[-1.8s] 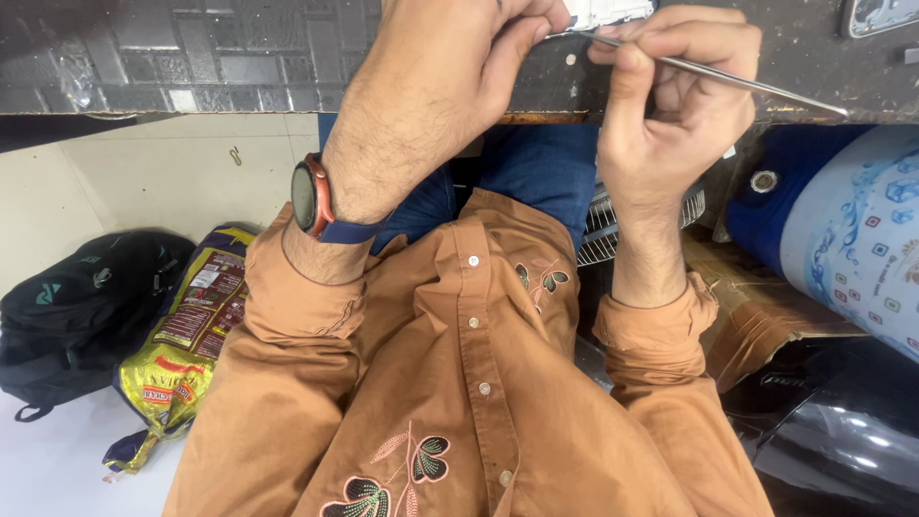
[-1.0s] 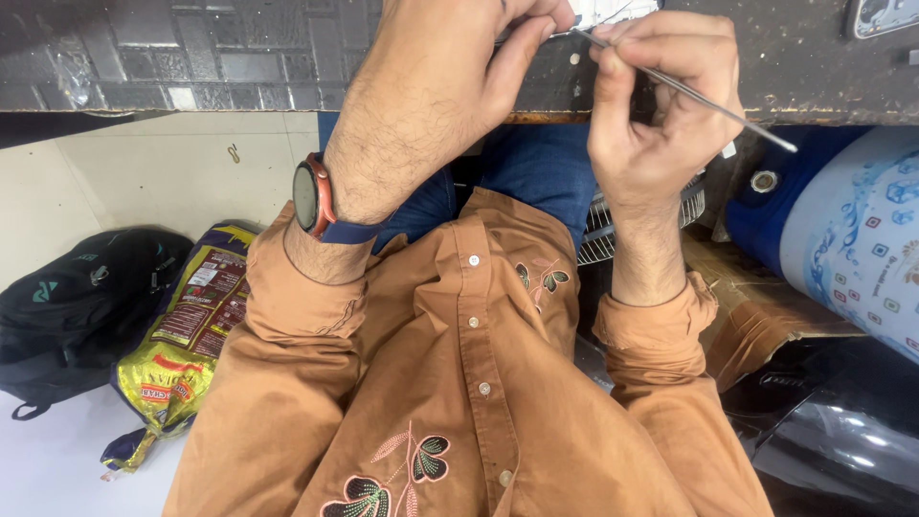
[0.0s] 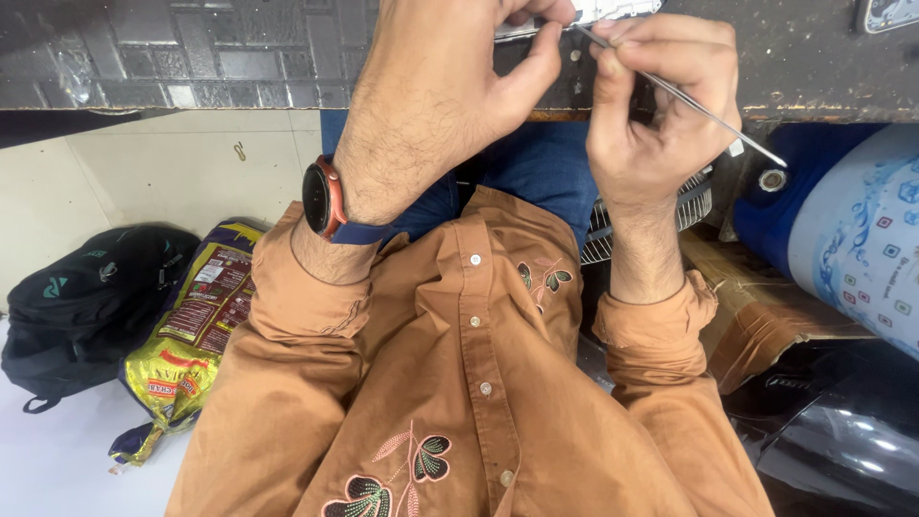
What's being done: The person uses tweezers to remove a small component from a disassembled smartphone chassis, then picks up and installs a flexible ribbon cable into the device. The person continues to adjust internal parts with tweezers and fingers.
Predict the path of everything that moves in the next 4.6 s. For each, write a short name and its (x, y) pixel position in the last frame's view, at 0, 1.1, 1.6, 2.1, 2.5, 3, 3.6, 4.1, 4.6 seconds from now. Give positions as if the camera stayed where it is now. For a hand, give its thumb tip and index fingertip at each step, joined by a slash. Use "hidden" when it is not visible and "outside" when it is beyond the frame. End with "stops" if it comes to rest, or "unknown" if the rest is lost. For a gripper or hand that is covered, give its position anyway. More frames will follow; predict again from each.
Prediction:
metal tweezers: (684, 96) (681, 100) (678, 99) (754, 149) (651, 50) (708, 67) (788, 92) (729, 82) (716, 81)
open smartphone chassis: (592, 6) (591, 7) (590, 9) (598, 12) (589, 8) (636, 15) stops
left hand: (550, 34)/(551, 13) (558, 28)/(552, 2) (567, 28)/(553, 8) (567, 30)/(543, 24) (567, 50)/(572, 23) (576, 42)/(602, 23) (570, 36)/(603, 28) (571, 33)/(599, 11) (572, 33)/(596, 11)
right hand: (604, 40)/(631, 46) (603, 39)/(632, 49) (600, 38)/(627, 48) (689, 82)/(705, 68) (601, 39)/(619, 31) (734, 16)/outside (715, 76)/(735, 33) (651, 48)/(667, 41) (639, 41)/(650, 36)

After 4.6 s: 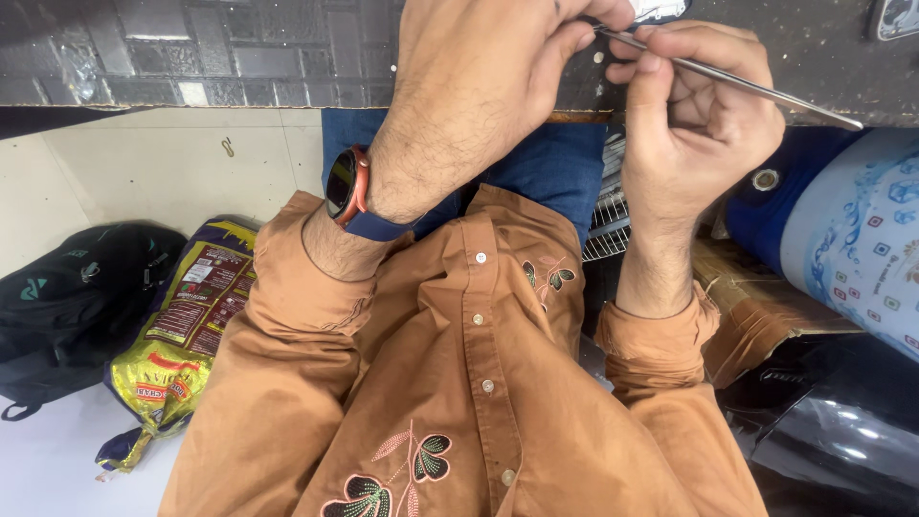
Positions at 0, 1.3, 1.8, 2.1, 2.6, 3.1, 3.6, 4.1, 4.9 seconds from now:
metal tweezers: (729, 79) (809, 86) (670, 28) (670, 27) (820, 32) (745, 74) (749, 88) (623, 111) (763, 152)
open smartphone chassis: (652, 7) hidden hidden (554, 29) (647, 13) (651, 13) (611, 17) (636, 11) outside
right hand: (653, 38)/(665, 33) (727, 54)/(723, 43) (627, 34)/(643, 11) (629, 34)/(644, 11) (795, 42)/(781, 4) (670, 43)/(698, 34) (690, 64)/(696, 51) (644, 94)/(613, 33) (715, 115)/(736, 66)

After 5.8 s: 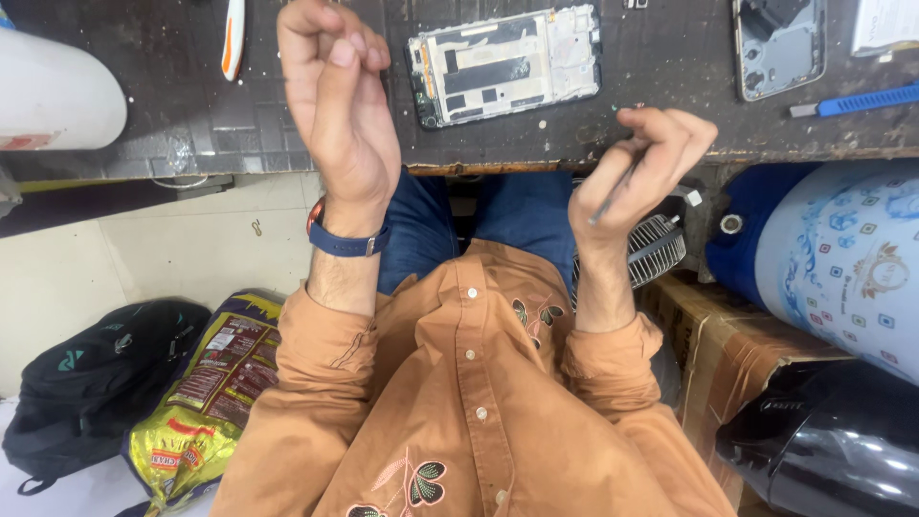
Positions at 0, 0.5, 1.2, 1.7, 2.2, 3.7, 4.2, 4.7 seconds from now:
metal tweezers: (620, 184) (724, 87) (693, 21) stops
left hand: (349, 52)/(337, 37) (341, 43)/(329, 27) (341, 41)/(331, 29) (344, 46)/(337, 34) (346, 40)/(336, 32) (342, 28)/(331, 22) (348, 27)/(337, 22) (351, 24)/(342, 18)
right hand: (629, 151)/(627, 120) (655, 104)/(716, 66) (657, 114)/(686, 62) (653, 120)/(686, 78) (629, 125)/(651, 105) (788, 21)/(811, 12) unknown

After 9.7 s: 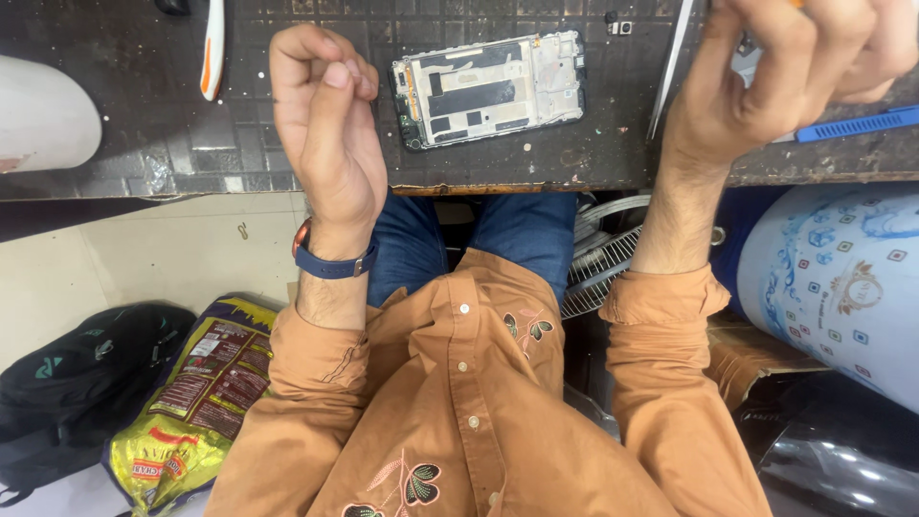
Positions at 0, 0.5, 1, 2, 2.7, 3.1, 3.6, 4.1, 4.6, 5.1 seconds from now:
orange ribbon cable: (795, 4) (646, 144) (588, 248) (555, 228) (513, 182) (513, 162) (522, 158) (526, 149) (535, 140) (667, 172)
left hand: (345, 70)/(337, 65) (352, 137)/(361, 120) (524, 241)/(519, 250) (518, 234)/(502, 234) (461, 199)/(452, 202) (455, 183)/(448, 186) (453, 175)/(455, 182) (452, 152)/(453, 158) (469, 110)/(466, 117) (585, 227)/(568, 201)
right hand: outside (600, 153)/(599, 160) (553, 245)/(540, 266) (567, 242)/(582, 210) (579, 166)/(584, 160) (572, 140)/(577, 135) (577, 145)/(588, 121) (581, 153)/(595, 127) (590, 178)/(606, 150) (567, 203)/(592, 206)

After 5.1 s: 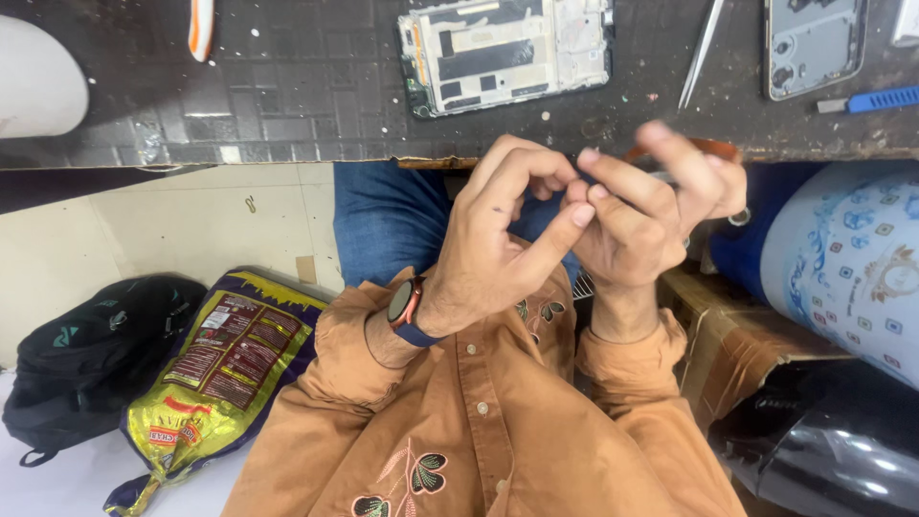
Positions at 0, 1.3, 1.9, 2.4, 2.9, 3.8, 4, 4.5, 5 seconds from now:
orange ribbon cable: (678, 146) hidden (489, 57) (479, 67) (471, 70) (459, 85) (451, 90) (445, 88) (440, 90)
open smartphone chassis: (505, 53) (483, 43) (504, 40) (509, 38) (508, 38) stops
left hand: (585, 208)/(567, 180) (399, 123)/(383, 86) (393, 125)/(406, 91) (395, 127)/(412, 83) (392, 126)/(413, 76) (400, 142)/(419, 82) (402, 139)/(420, 84) (396, 138)/(411, 77) (395, 135)/(420, 82)
right hand: (564, 181)/(593, 186) (464, 113)/(466, 99) (485, 88)/(452, 83) (489, 92)/(451, 86) (485, 93)/(448, 83) (493, 91)/(461, 73) (486, 94)/(462, 82) (486, 91)/(461, 81) (473, 84)/(457, 81)

